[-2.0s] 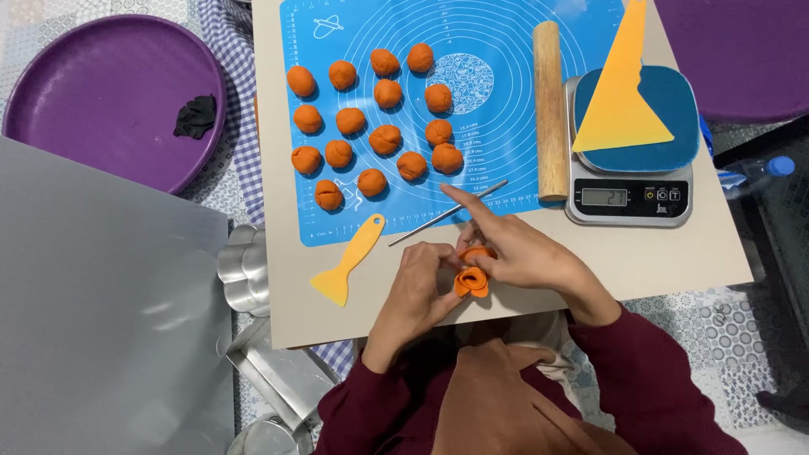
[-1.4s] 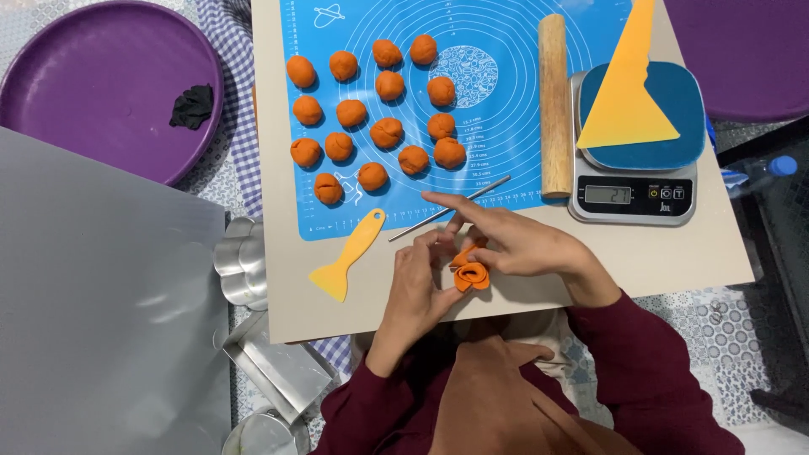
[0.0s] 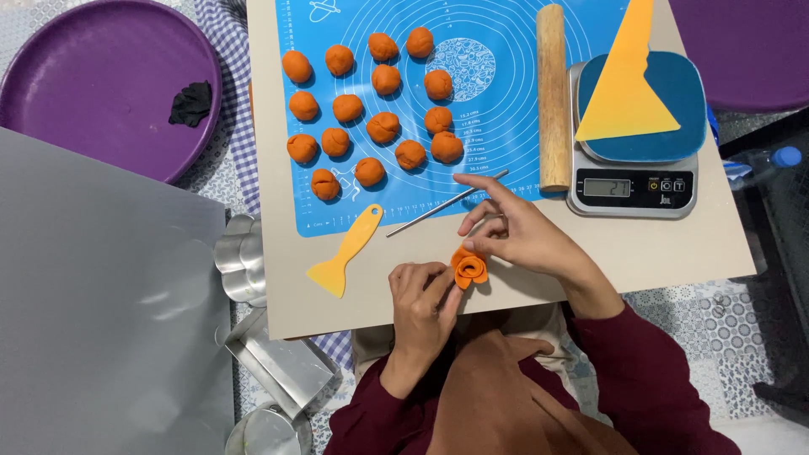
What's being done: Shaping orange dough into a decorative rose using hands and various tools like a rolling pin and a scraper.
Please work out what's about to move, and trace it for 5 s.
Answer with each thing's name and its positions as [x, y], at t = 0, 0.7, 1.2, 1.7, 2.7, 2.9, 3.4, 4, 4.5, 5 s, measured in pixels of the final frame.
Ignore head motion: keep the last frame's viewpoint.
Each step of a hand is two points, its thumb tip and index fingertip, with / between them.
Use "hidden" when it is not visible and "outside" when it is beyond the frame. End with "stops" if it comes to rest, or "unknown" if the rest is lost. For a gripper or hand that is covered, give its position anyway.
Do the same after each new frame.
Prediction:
left hand: [459, 282]/[456, 270] [460, 282]/[455, 270] [448, 265]/[451, 254] [449, 282]/[454, 269] [457, 285]/[450, 261] [461, 279]/[458, 269] [467, 286]/[451, 271] [469, 278]/[450, 253] stops
right hand: [468, 248]/[455, 178] [473, 252]/[485, 180] [485, 257]/[509, 188] [496, 275]/[546, 209] [487, 284]/[556, 223] [487, 277]/[542, 209] [504, 260]/[535, 192] [489, 261]/[519, 181] [484, 256]/[502, 184] [471, 251]/[483, 177]

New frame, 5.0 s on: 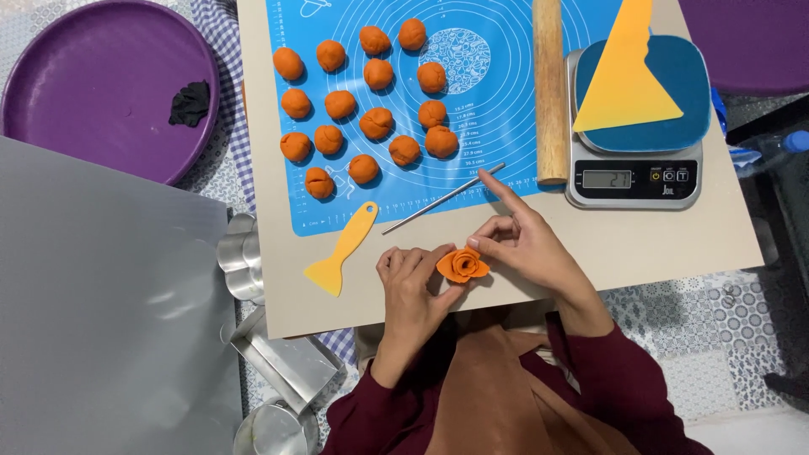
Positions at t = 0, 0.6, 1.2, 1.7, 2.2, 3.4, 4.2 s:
left hand: [467, 279]/[452, 250] [462, 274]/[453, 258] [462, 274]/[449, 258] [457, 292]/[444, 275] [458, 284]/[446, 279] [461, 285]/[451, 286] [406, 243]/[401, 246]
right hand: [468, 246]/[479, 171] [468, 242]/[479, 171] [486, 277]/[525, 198] [468, 292]/[497, 245] [471, 276]/[469, 272] [468, 274]/[467, 273] [459, 273]/[461, 266]

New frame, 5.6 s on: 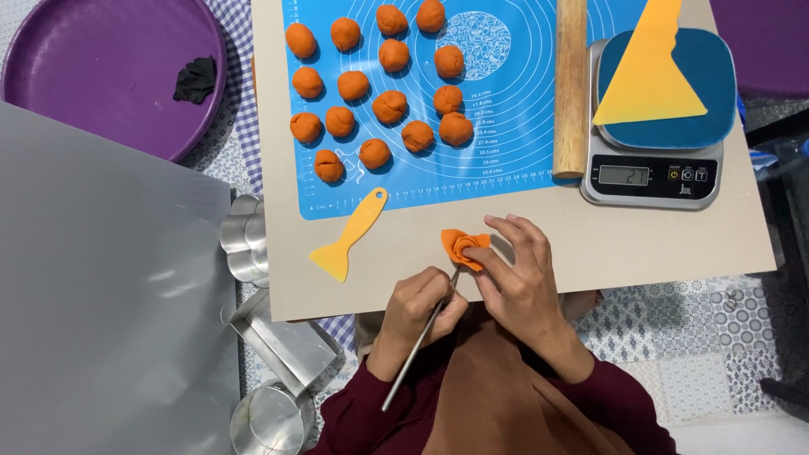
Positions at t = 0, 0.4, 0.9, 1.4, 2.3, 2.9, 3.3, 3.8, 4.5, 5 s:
thin metal stick: [420, 340] [415, 340] [418, 336] [419, 336] [416, 340] [407, 348] [401, 343] [381, 274] [421, 166] [423, 166]
left hand: [450, 287]/[442, 304] [446, 288]/[438, 307] [447, 284]/[438, 302] [449, 285]/[441, 304] [449, 287]/[443, 306] [443, 293]/[436, 312] [432, 291]/[428, 304] [414, 241]/[404, 243] [440, 168]/[448, 193] [449, 177]/[455, 199]
right hand: [472, 263]/[469, 255] [472, 265]/[467, 255] [472, 265]/[466, 255] [472, 264]/[467, 254] [471, 265]/[465, 255] [470, 265]/[465, 257] [478, 271]/[484, 229] [491, 249]/[500, 196] [481, 244]/[507, 182] [486, 235]/[514, 179]

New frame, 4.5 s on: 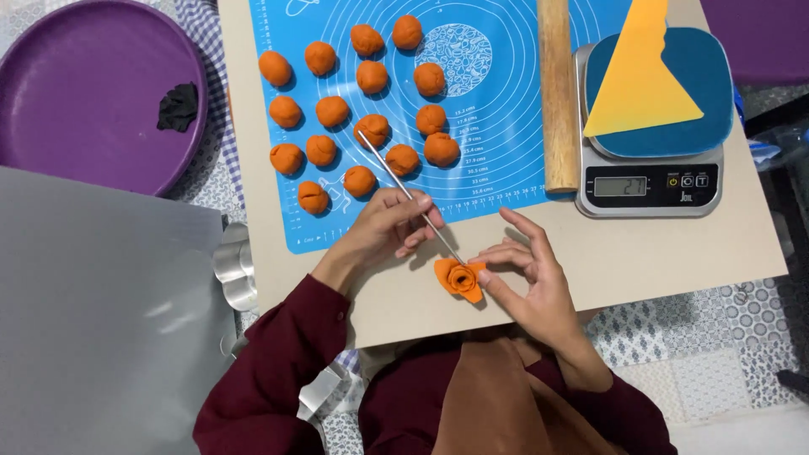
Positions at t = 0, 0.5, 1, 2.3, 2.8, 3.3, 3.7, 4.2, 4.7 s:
right hand: [478, 276]/[501, 208] [483, 264]/[508, 203] [480, 263]/[506, 203] [507, 257]/[523, 204] [498, 234]/[466, 197] [466, 303]/[491, 212] [469, 295]/[492, 211] stops

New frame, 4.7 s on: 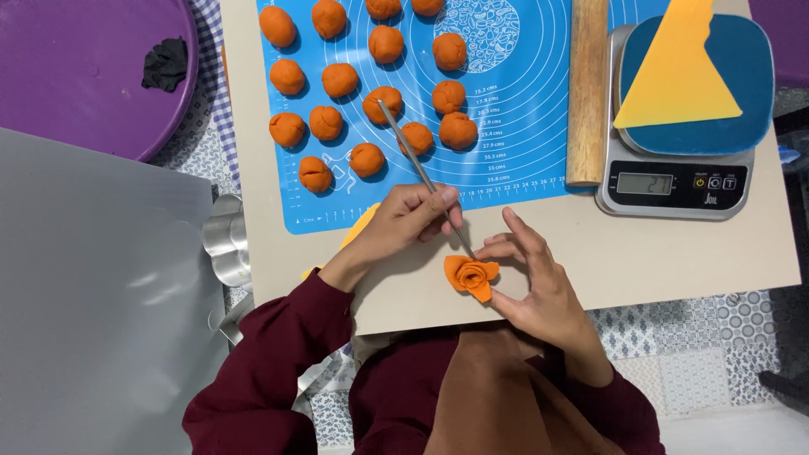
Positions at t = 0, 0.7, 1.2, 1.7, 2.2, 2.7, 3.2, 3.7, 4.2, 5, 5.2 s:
orange dough rose: [471, 276] [481, 270] outside [530, 6] [529, 3] outside outside [533, 1] stops
thin metal stick: [426, 178] [361, 157] [340, 165] [400, 192] [411, 194] [411, 194] [417, 198] [421, 207] [448, 236] [471, 229] [475, 234]
left hand: [454, 188]/[462, 221] [379, 146]/[403, 185] [363, 152]/[386, 192] [428, 191]/[433, 237] [438, 197]/[440, 237] [439, 198]/[439, 238] [445, 201]/[444, 241] [450, 208]/[447, 247] [471, 228]/[415, 258] [471, 238]/[479, 203] [477, 240]/[479, 213]
right hand: [479, 290]/[510, 207] [478, 286]/[501, 203] [520, 12]/outside [536, 48]/outside [528, 2]/outside outside outside outside outside [547, 38]/[549, 33] [531, 137]/[533, 125]

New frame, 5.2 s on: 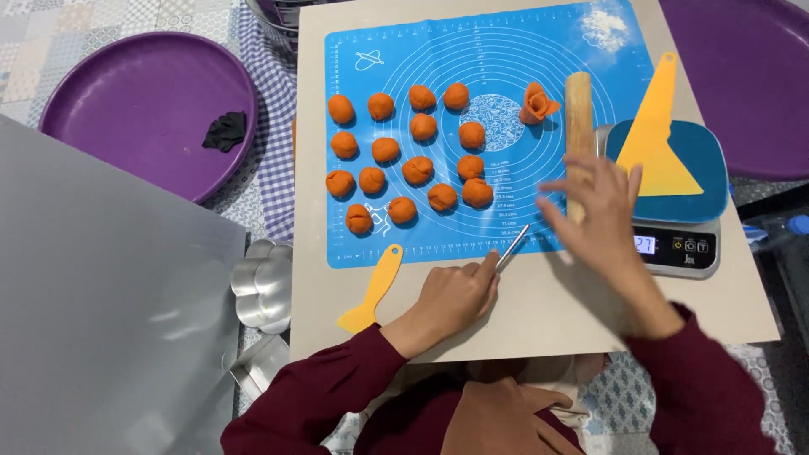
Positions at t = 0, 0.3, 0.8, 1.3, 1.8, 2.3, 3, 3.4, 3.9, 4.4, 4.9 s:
thin metal stick: [496, 269] [500, 264] [473, 278] [354, 301] [351, 291] [357, 288] [348, 306] stops
orange dough ball: [442, 197] [442, 197] [442, 197] [443, 215] [499, 277] stops
wooden rolling pin: [579, 152] [579, 152] [579, 152] [579, 152] [579, 152] [577, 156] [558, 236] [508, 289] [513, 273] [508, 276] [496, 249]
left hand: [495, 279]/[495, 258] [498, 277]/[496, 255] [470, 296]/[470, 272] [360, 304]/[354, 280] [355, 298]/[353, 278] [374, 298]/[368, 282] [467, 305]/[469, 276] [491, 288]/[524, 271] [505, 289]/[516, 259] [479, 255]/[489, 196] [459, 211]/[464, 159]
right hand: [538, 199]/[540, 190] [513, 276]/[506, 260] [499, 227]/[499, 212] [445, 225]/[443, 213] [496, 276]/[506, 245] [549, 214]/[578, 181] [591, 300]/[584, 245] [578, 287]/[545, 267] [503, 221]/[511, 233] [506, 218]/[507, 182] [493, 169]/[505, 126]

